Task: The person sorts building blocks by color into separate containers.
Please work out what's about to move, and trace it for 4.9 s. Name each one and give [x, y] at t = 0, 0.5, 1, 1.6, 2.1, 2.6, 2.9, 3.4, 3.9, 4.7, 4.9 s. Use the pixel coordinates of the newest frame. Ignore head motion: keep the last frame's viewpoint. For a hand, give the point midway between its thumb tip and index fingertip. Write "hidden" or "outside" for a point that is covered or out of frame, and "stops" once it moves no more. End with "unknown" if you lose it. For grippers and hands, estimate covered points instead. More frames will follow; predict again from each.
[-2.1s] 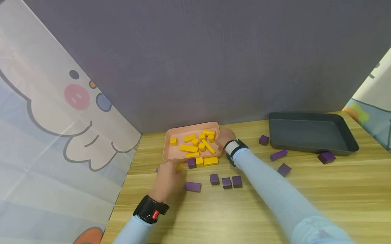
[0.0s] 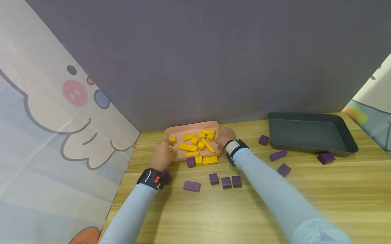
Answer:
small yellow cube: [199, 161] [199, 161] hidden hidden [206, 176] [201, 173] [187, 154] [173, 135] [181, 137] stops
left hand: [173, 150] [198, 158] [206, 170] [202, 173] [206, 179] [202, 176] [190, 157] [174, 136] [182, 138] stops

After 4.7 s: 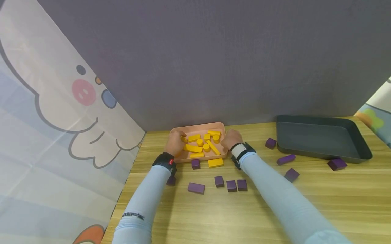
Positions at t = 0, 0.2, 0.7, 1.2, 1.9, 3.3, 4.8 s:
yellow rectangular block: [216, 163] [216, 163] [216, 163] [216, 163] [216, 163] [218, 164] [182, 130]
left hand: [185, 140] [185, 140] [184, 136] [216, 163] [216, 176] [218, 176] [182, 133]

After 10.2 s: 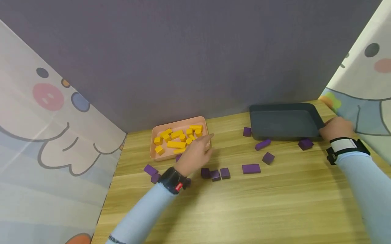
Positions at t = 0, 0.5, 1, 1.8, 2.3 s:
purple cube: [247, 132] [247, 132] [249, 136] [266, 123] [271, 127]
left hand: [215, 143] [244, 132] [250, 140] [270, 123] [275, 127]

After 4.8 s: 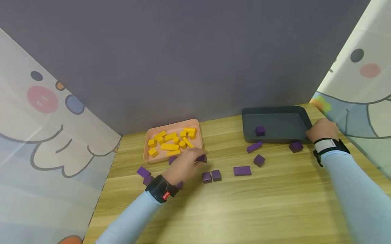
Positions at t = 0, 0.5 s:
purple cube: [202, 158] [235, 133]
left hand: [206, 161] [240, 135]

